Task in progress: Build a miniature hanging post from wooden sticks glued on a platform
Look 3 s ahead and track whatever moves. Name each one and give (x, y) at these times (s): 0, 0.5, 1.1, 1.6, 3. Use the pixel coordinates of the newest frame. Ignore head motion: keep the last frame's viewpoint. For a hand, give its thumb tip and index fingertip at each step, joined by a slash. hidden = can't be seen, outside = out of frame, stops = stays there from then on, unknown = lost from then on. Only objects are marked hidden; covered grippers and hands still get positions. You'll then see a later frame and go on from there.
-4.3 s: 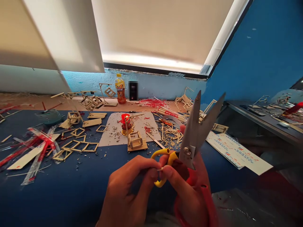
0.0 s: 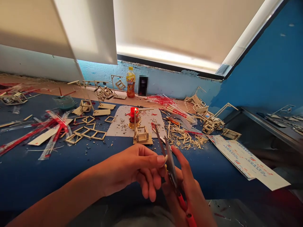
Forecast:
left hand: (170, 158)/(163, 180) (170, 158)/(162, 178) (170, 156)/(166, 183) (174, 161)/(168, 188) (195, 226)/(176, 161)

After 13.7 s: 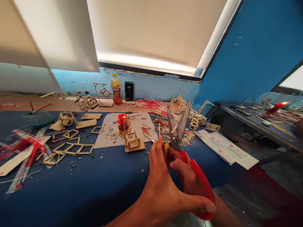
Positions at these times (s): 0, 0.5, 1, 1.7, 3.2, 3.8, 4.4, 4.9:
scissors with red and yellow handles: (176, 145) (174, 144) (177, 138) (171, 138) (204, 142) (210, 146) (212, 149) (213, 150)
left hand: (213, 209)/(162, 136) (210, 197)/(166, 139) (187, 161)/(161, 132) (162, 179)/(169, 159) (177, 138)/(174, 130) (174, 134)/(174, 128) (176, 130)/(176, 126) unknown
right hand: (167, 165)/(162, 169) (167, 160)/(164, 169) (169, 148)/(167, 157) (169, 144)/(176, 146) (199, 146)/(202, 145) (207, 151)/(209, 149) (208, 155)/(212, 153) (208, 157)/(212, 155)

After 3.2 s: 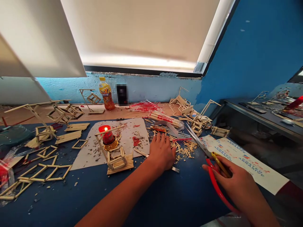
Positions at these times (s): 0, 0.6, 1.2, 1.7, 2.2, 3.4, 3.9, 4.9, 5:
scissors with red and yellow handles: (210, 156) (219, 162) (222, 166) (223, 167) (223, 168) stops
left hand: (176, 150)/(172, 139) (172, 145)/(172, 138) (176, 139)/(175, 133) unknown
right hand: (204, 164)/(208, 159) (215, 171)/(218, 165) (217, 177)/(222, 170) (218, 179)/(223, 173) (218, 180)/(224, 173) (216, 180)/(221, 173) (216, 180)/(222, 173) (215, 181)/(220, 176) (215, 181)/(221, 175)

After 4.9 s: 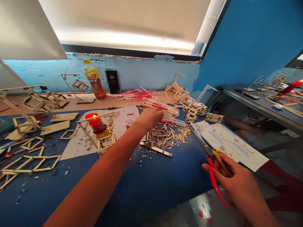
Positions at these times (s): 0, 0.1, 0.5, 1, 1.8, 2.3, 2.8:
scissors with red and yellow handles: (210, 151) (210, 152) (209, 154) (209, 155) (215, 155) hidden hidden
short wooden stick: hidden hidden hidden hidden hidden (181, 166) (162, 181)

